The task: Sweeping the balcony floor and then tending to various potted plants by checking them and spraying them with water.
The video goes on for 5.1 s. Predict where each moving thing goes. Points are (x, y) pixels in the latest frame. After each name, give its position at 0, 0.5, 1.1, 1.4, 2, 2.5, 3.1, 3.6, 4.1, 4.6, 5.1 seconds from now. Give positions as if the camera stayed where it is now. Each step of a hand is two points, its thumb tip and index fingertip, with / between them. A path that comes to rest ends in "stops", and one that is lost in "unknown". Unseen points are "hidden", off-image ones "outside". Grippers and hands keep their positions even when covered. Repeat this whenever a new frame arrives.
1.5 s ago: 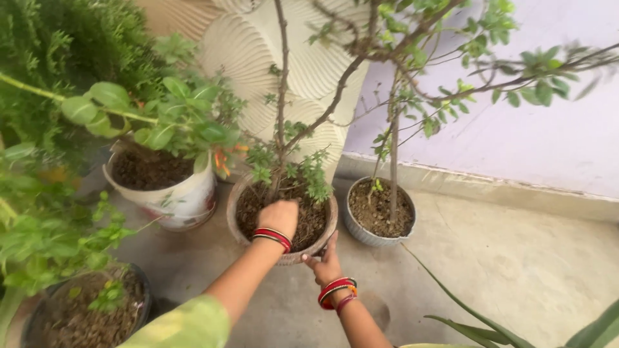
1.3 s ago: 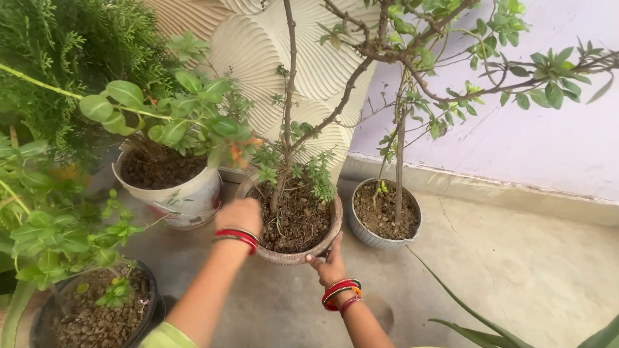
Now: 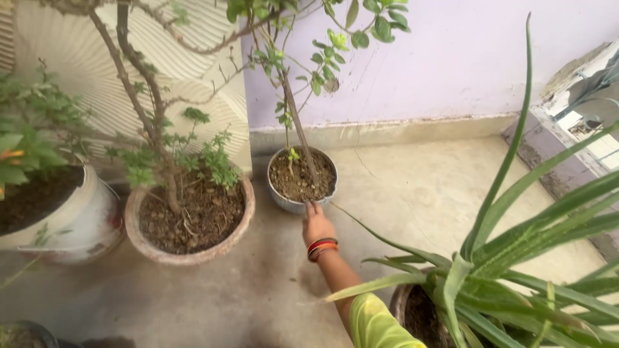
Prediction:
small grey ribbed pot with a staked leafy plant: (302, 180) (307, 181) (303, 198) (302, 200) (294, 204) stops
right hand: (306, 217)/(308, 202) (307, 208)/(303, 204) (307, 230)/(304, 230) (311, 240)/(304, 228) (312, 229)/(314, 236) (311, 234)/(316, 235) (313, 234)/(319, 235) (312, 234)/(316, 237) (311, 233)/(314, 236) (313, 234)/(337, 221) (313, 233)/(339, 217)

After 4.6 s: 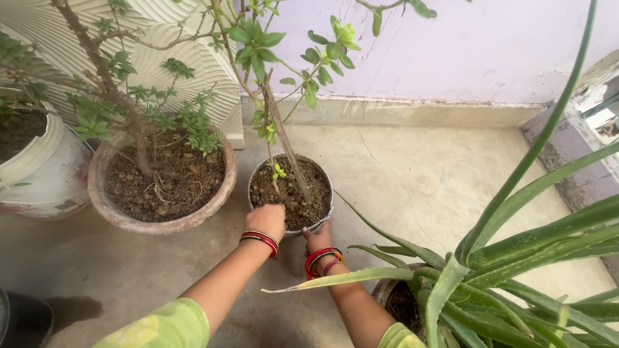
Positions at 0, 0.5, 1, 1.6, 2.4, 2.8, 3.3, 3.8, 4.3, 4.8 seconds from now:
left hand: (276, 221)/(280, 219) (276, 223)/(277, 225) (262, 210)/(262, 215) (261, 202)/(259, 206) (260, 192)/(260, 189) (266, 184)/(267, 184) (265, 190)/(265, 195) (266, 196)/(265, 195) (268, 209)/(267, 210) (279, 217)/(282, 216)

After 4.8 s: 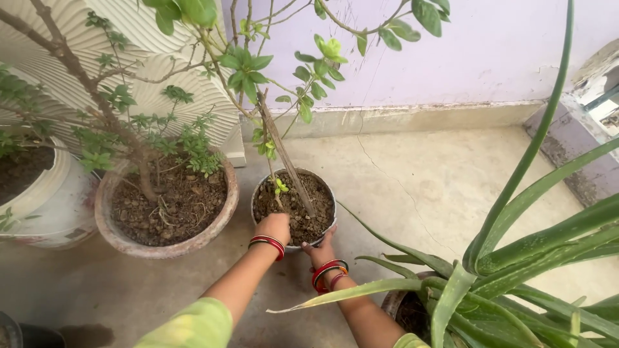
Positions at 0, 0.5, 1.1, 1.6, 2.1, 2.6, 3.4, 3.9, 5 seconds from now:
left hand: (280, 228)/(284, 226) (288, 216)/(291, 218) (294, 208)/(295, 207) (291, 213)/(291, 211) (292, 206)/(295, 207) (293, 217)/(295, 218) (344, 226)/(329, 217) (337, 221)/(333, 221) (334, 227)/(325, 214)
right hand: (304, 243)/(339, 226) (304, 245)/(339, 227) (305, 246)/(341, 229) (308, 248)/(343, 230) (309, 245)/(346, 228) (310, 244)/(346, 228) (345, 231)/(310, 234) (309, 243)/(346, 229) (310, 241)/(309, 241)

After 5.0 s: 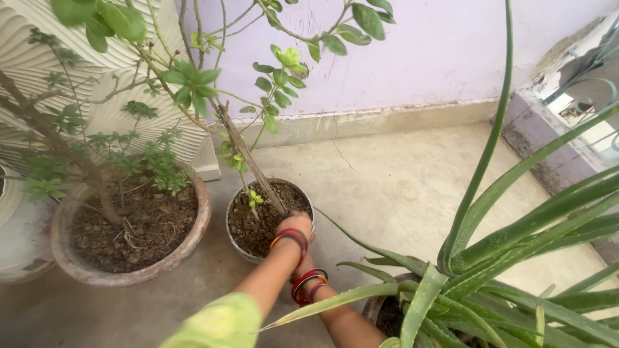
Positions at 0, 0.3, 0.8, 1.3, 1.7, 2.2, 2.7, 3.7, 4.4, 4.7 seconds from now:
left hand: (307, 230)/(297, 218) (256, 230)/(258, 221) (268, 215)/(271, 209) (271, 217)/(273, 213) (271, 207)/(272, 204) (259, 211)/(261, 210) (269, 199)/(274, 204) (227, 234)/(231, 222) (231, 257)/(228, 242) unknown
right hand: (284, 246)/(284, 247) (280, 249)/(318, 228) (281, 251)/(318, 230) (281, 251)/(318, 230) (281, 250)/(317, 230) (281, 252)/(317, 231) (280, 254)/(316, 232) (280, 253)/(316, 232) (282, 250)/(317, 230) (277, 245)/(293, 230)

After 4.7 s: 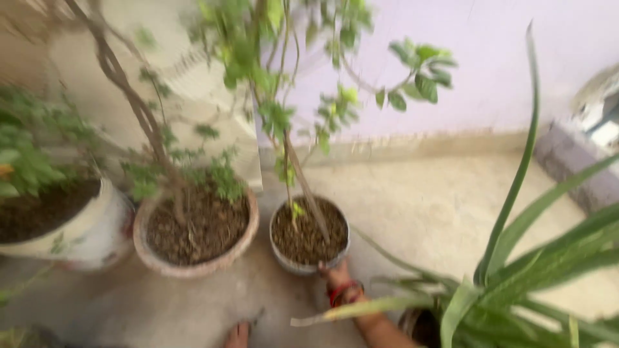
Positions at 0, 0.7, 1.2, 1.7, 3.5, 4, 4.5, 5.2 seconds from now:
small grey ribbed pot with a staked leafy plant: (309, 235) (321, 225) (322, 193) (280, 246) stops
right hand: (319, 264)/(335, 252) (331, 259)/(338, 255) (336, 232)/(343, 228) (332, 290)/(335, 282) unknown

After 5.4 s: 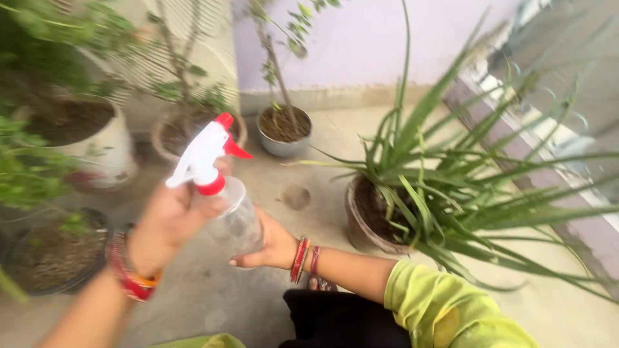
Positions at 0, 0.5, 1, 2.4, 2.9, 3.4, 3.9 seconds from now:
clear spray bottle with a white and red trigger head: (223, 200) (261, 258) (279, 263) (277, 63) (279, 61) (279, 57) (276, 63)
left hand: (223, 195)/(226, 175) (267, 261)/(260, 251) (285, 271)/(276, 243) (283, 26)/(281, 22) (289, 16)/(286, 13) (283, 14)/(280, 10) (280, 16)/(274, 11)
right hand: (235, 268)/(231, 212) (318, 261)/(313, 256) (321, 281)/(316, 273) (260, 105)/(284, 84) (264, 97)/(283, 78) stops

